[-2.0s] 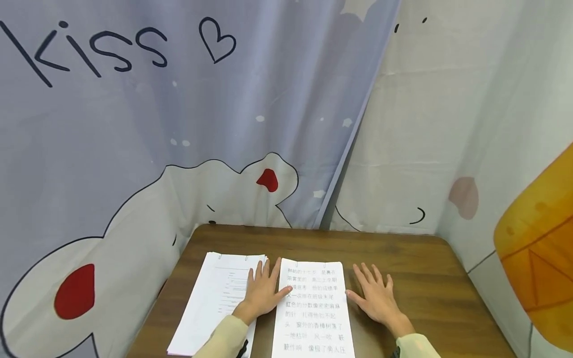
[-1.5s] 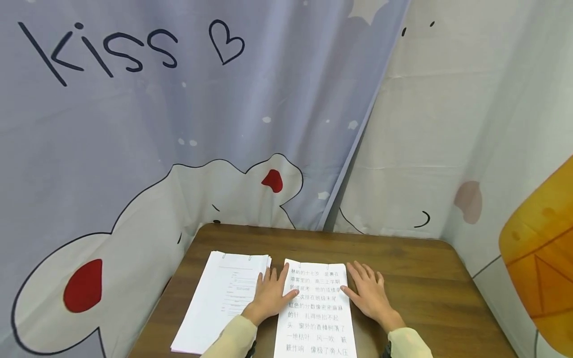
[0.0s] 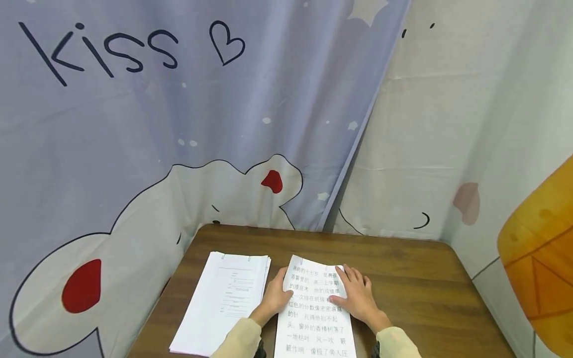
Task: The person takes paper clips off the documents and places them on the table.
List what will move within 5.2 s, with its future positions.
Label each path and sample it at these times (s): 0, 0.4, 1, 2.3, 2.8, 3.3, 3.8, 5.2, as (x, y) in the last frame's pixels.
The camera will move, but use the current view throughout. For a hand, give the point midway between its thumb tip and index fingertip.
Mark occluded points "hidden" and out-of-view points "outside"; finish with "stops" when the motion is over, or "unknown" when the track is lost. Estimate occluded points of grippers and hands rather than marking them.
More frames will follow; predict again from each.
document with large Chinese text: (315, 312) (318, 309) (321, 310) (323, 313) (324, 313) (329, 312) (325, 311) (320, 310)
blue paper clip: (328, 267) hidden hidden (342, 263) (343, 261) (346, 258) (360, 258) (360, 285)
right hand: (329, 278) (332, 261) (336, 260) (334, 261) (337, 260) (341, 257) (356, 254) (356, 282)

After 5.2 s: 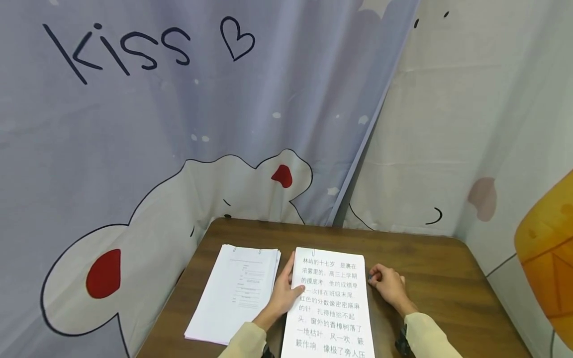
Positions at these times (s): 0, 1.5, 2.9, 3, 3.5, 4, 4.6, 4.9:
document with large Chinese text: (329, 303) (333, 305) (338, 306) stops
blue paper clip: (313, 253) (313, 253) (321, 255) (321, 255) (324, 256) (326, 255) stops
left hand: (296, 267) (301, 270) (304, 270) stops
right hand: (365, 277) (351, 248) (316, 253) (316, 254) (318, 256) (319, 253) stops

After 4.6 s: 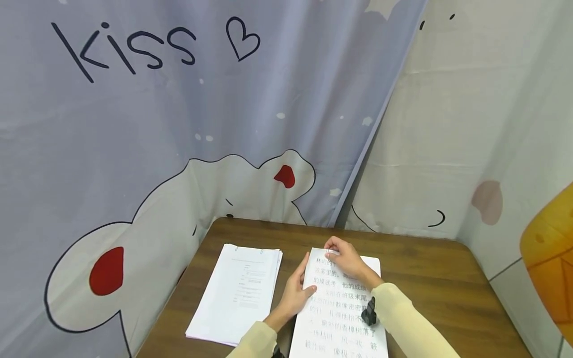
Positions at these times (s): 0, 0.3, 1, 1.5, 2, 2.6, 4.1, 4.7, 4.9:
blue paper clip: (328, 252) (328, 252) (330, 248) (340, 247) (359, 247) (378, 260) (378, 276) stops
right hand: (321, 251) (323, 251) (324, 247) (335, 242) (353, 245) (373, 258) (373, 273) stops

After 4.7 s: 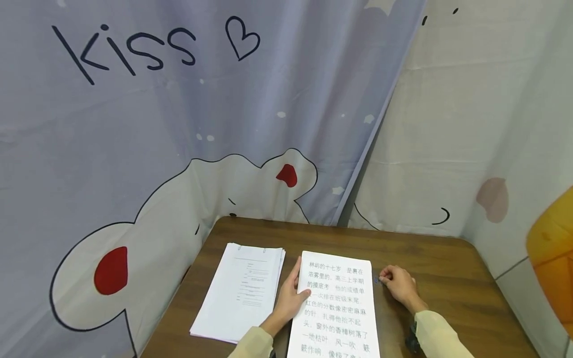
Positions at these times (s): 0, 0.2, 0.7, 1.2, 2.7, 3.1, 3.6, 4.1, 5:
document with large Chinese text: (335, 307) (334, 309) (328, 305) (328, 301) (318, 303) (325, 302) stops
left hand: (302, 272) (302, 273) (298, 271) (298, 266) (301, 277) (277, 259) (255, 261) (236, 263) (226, 265)

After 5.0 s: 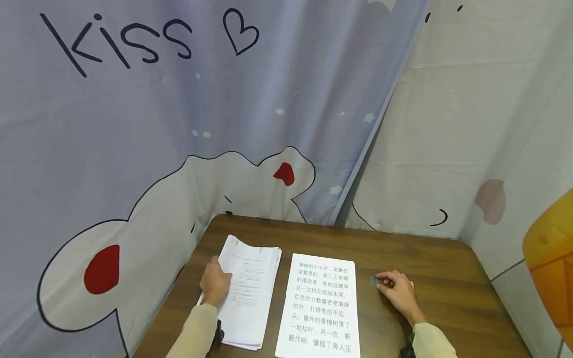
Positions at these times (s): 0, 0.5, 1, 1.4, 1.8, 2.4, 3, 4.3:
document stack with small print: (240, 290) (242, 287) (241, 272) (259, 267) (289, 283) (315, 299) (329, 305) (337, 311)
green paper clip: (261, 250) (261, 250) (261, 250) (261, 250) (261, 250) (261, 250) (261, 250) (357, 263)
left hand: (221, 264) (221, 260) (216, 248) (232, 244) (262, 255) (287, 268) (301, 274) (308, 281)
right hand: (371, 280) (371, 280) (371, 280) (371, 280) (372, 280) (373, 269) (354, 239) (349, 253)

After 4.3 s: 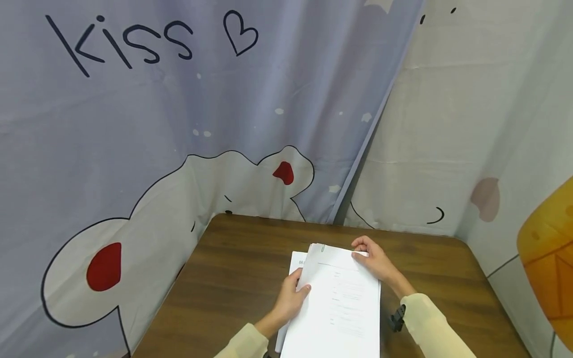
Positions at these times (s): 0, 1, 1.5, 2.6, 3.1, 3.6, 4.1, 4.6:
green paper clip: (354, 253) (357, 249) (367, 248) (382, 272) (380, 278) (380, 279) (381, 279) hidden
right hand: (348, 250) (353, 246) (362, 247) (376, 269) (375, 276) (375, 277) (376, 273) (373, 253)

